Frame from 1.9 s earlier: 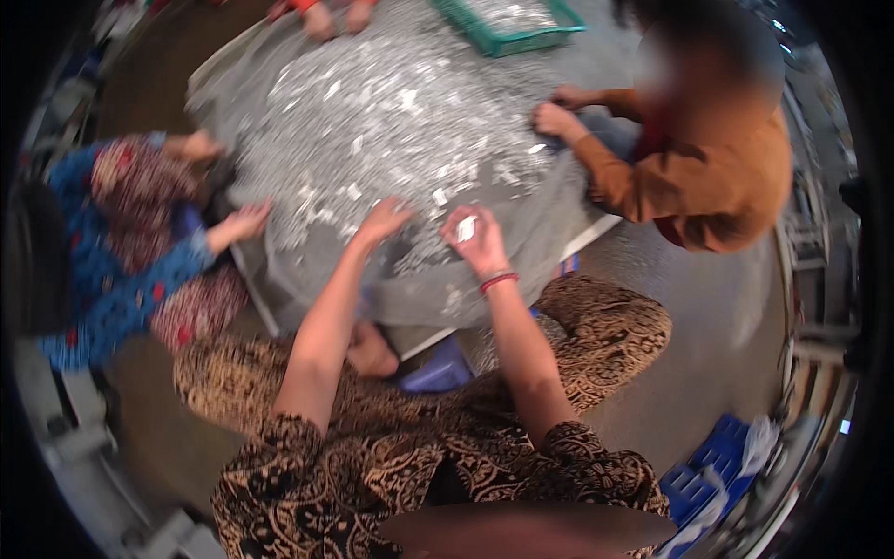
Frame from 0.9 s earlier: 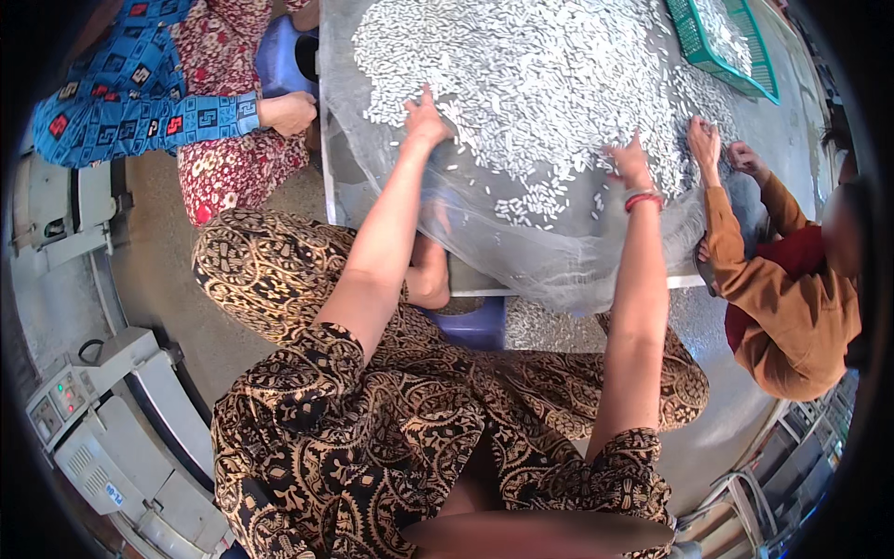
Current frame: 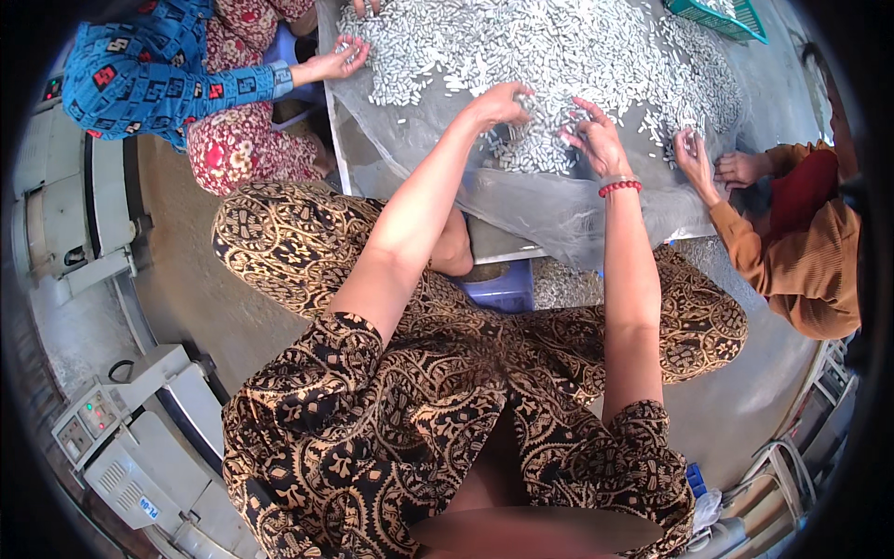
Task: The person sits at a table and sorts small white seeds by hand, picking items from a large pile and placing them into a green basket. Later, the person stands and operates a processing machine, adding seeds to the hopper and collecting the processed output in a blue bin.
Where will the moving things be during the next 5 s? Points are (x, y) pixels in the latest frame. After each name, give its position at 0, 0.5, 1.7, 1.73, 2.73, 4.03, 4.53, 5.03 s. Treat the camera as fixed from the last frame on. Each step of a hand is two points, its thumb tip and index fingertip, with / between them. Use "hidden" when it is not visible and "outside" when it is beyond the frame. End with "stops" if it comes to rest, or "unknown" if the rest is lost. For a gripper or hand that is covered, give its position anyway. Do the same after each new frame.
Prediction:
handful of small white pieces: hidden hidden hidden hidden hidden (576, 137) (566, 135) (557, 133)
left hand: (529, 120)/(534, 101) (517, 109)/(504, 75) (493, 98)/(486, 105) (493, 97)/(487, 105) (504, 122)/(497, 119) (495, 120)/(481, 116) (491, 121)/(478, 115) (478, 132)/(468, 121)
right hand: (576, 124)/(572, 102) (567, 127)/(591, 114) (536, 148)/(541, 137) (538, 144)/(542, 136) (534, 155)/(545, 153) (571, 123)/(569, 124) (553, 133)/(558, 126) (559, 113)/(554, 123)

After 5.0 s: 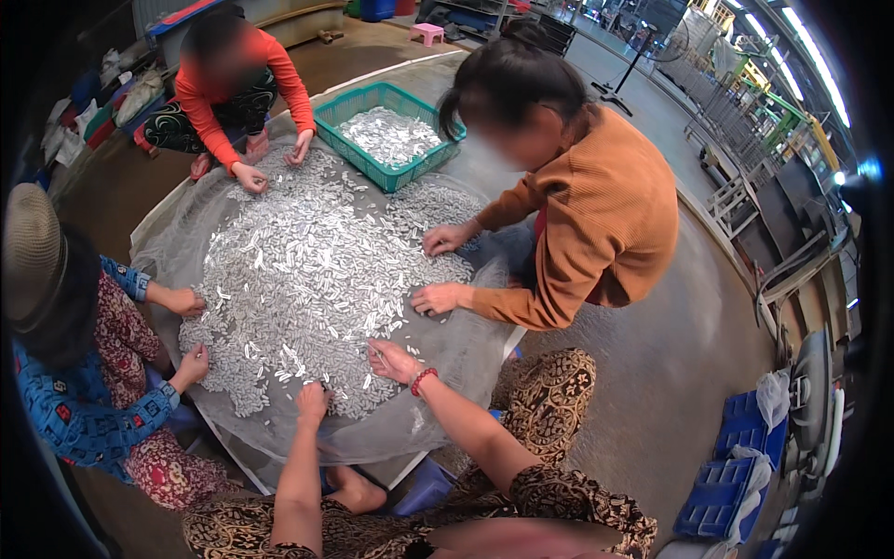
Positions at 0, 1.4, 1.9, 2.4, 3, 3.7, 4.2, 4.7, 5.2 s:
handful of small white pieces: (379, 359) (394, 350) (386, 357) (380, 362) (380, 359) (380, 356) (389, 357) (398, 358) hidden
left hand: (331, 394)/(319, 389) (314, 375)/(318, 374) (333, 394)/(330, 393) (302, 373)/(310, 372) (341, 396)/(347, 384) (323, 368)/(319, 367) (304, 352)/(310, 359) (352, 374)/(345, 373) (336, 374)/(342, 375)
right hand: (370, 344)/(372, 354) (387, 340)/(382, 347) (354, 389)/(358, 382) (366, 370)/(370, 366) (368, 370)/(371, 360) (361, 360)/(368, 355) (368, 385)/(372, 378) (382, 350)/(381, 353) (361, 370)/(369, 364)

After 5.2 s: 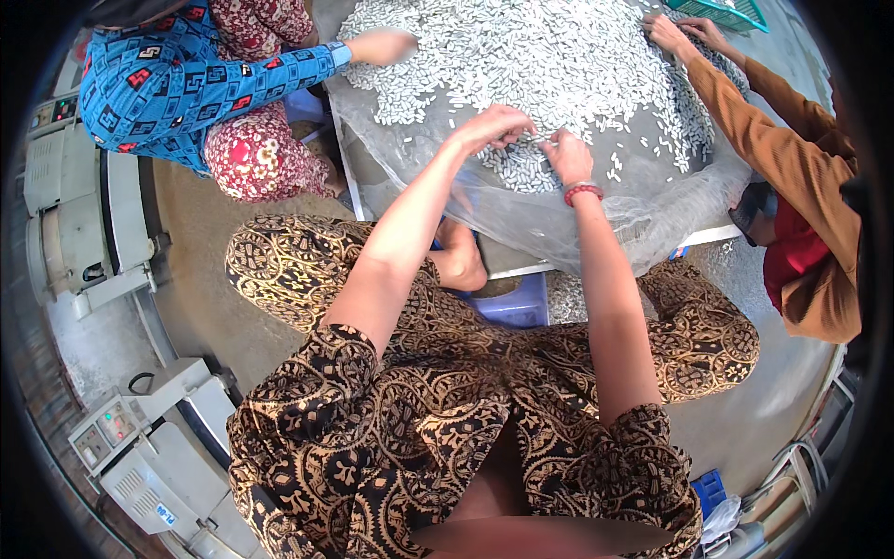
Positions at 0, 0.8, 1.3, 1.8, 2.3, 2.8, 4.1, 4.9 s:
handful of small white pieces: hidden hidden hidden (643, 156) (627, 151) hidden (597, 153) (613, 177)
small bunch of white pieces: hidden (514, 125) hidden hidden hidden (482, 130) hidden hidden
left hand: (523, 130)/(528, 135) (531, 115)/(535, 126) (485, 126)/(480, 128) (555, 118)/(550, 112) (577, 162)/(576, 160) (492, 113)/(503, 117) (544, 143)/(545, 134) (541, 152)/(541, 145)
right hand: (546, 143)/(556, 143) (539, 162)/(542, 164) (544, 165)/(545, 160) (636, 151)/(632, 150) (630, 129)/(621, 131) (545, 131)/(556, 121) (576, 139)/(576, 150) (618, 159)/(617, 171)

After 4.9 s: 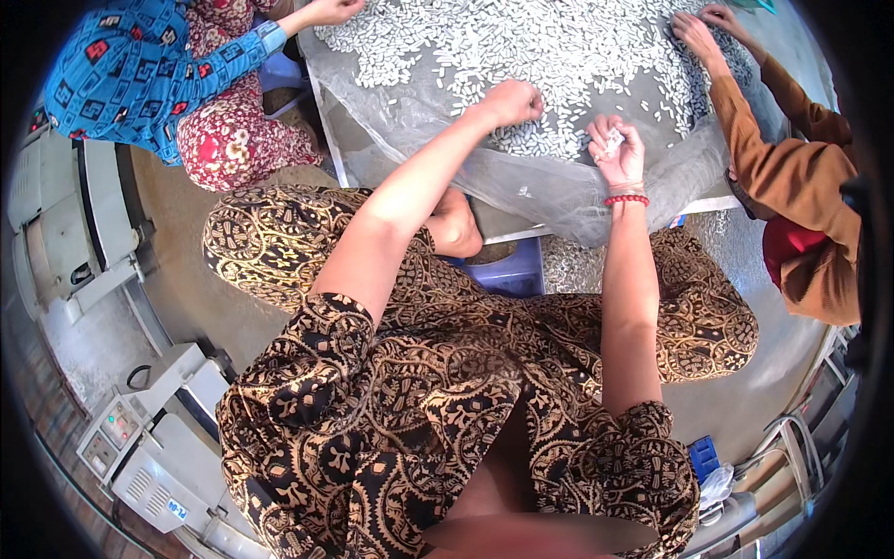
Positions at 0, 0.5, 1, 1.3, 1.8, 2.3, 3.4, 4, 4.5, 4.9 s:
handful of small white pieces: (613, 140) (607, 131) (601, 124) (614, 128) (596, 141) (582, 120) hidden hidden hidden hidden
small bunch of white pieces: hidden (493, 92) (516, 124) (476, 96) hidden hidden hidden hidden hidden hidden
left hand: (536, 113)/(536, 106) (517, 88)/(516, 92) (528, 111)/(529, 117) (484, 87)/(495, 87) (495, 117)/(495, 111) (508, 104)/(503, 101) (478, 90)/(459, 48) (521, 111)/(519, 84) (505, 68)/(505, 63) (491, 89)/(499, 65)
right hand: (618, 122)/(617, 133) (557, 86)/(563, 87) (593, 99)/(588, 96) (621, 109)/(606, 99) (602, 123)/(591, 118) (608, 109)/(580, 89) (573, 95)/(604, 60) (531, 117)/(543, 91) (576, 86)/(568, 73) (568, 96)/(580, 70)

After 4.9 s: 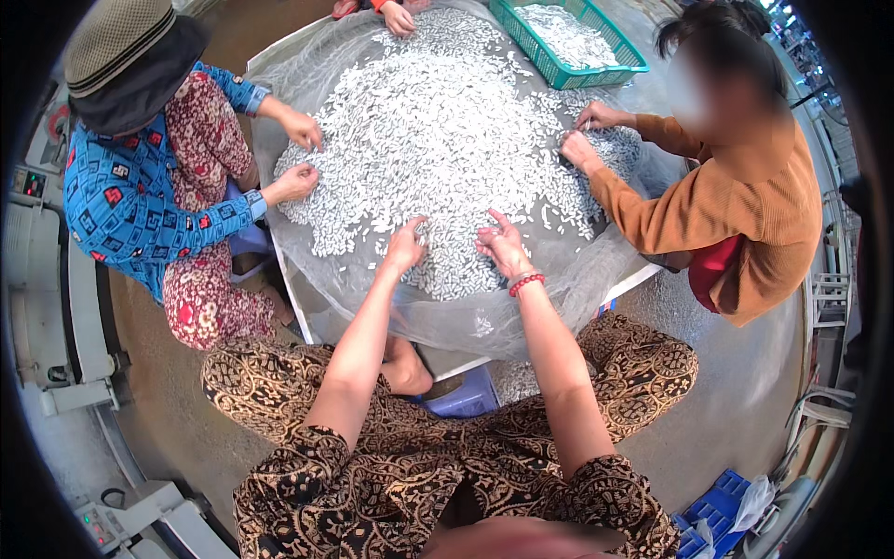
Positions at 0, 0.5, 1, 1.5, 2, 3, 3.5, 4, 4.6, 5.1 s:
left hand: (420, 246)/(424, 223) (424, 241)/(416, 244) (436, 246)/(425, 235) (438, 242)/(427, 249) (421, 208)/(421, 216) (416, 220)/(419, 224) (440, 245)/(443, 242) (428, 256)/(417, 252) (412, 222)/(418, 225) (428, 243)/(428, 237)
right hand: (481, 238)/(489, 212) (491, 234)/(485, 216) (471, 249)/(471, 237) (471, 255)/(476, 244) (464, 256)/(467, 246) (481, 239)/(478, 244) (485, 245)/(484, 227) (470, 253)/(475, 242) (447, 261)/(451, 249) (487, 243)/(504, 237)

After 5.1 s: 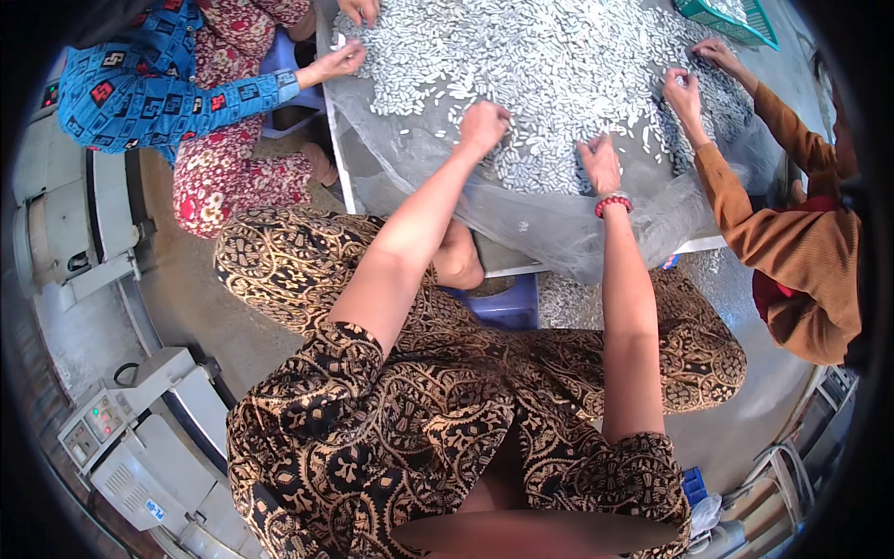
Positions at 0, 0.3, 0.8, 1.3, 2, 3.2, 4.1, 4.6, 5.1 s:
handful of small white pieces: hidden hidden hidden hidden (583, 158) (589, 151) (604, 167) (562, 131) (567, 145)
left hand: (508, 124)/(508, 117) (528, 147)/(528, 144) (534, 154)/(531, 147) (520, 132)/(510, 124) (524, 128)/(525, 130) (515, 174)/(520, 173) (526, 115)/(542, 114) (517, 122)/(518, 125) (525, 126)/(515, 123)
right hand: (574, 142)/(593, 143) (556, 151)/(568, 146) (570, 162)/(579, 153) (555, 151)/(569, 143) (583, 133)/(573, 135) (570, 136)/(571, 136) (612, 146)/(605, 157) (554, 131)/(555, 125) (558, 143)/(565, 141)

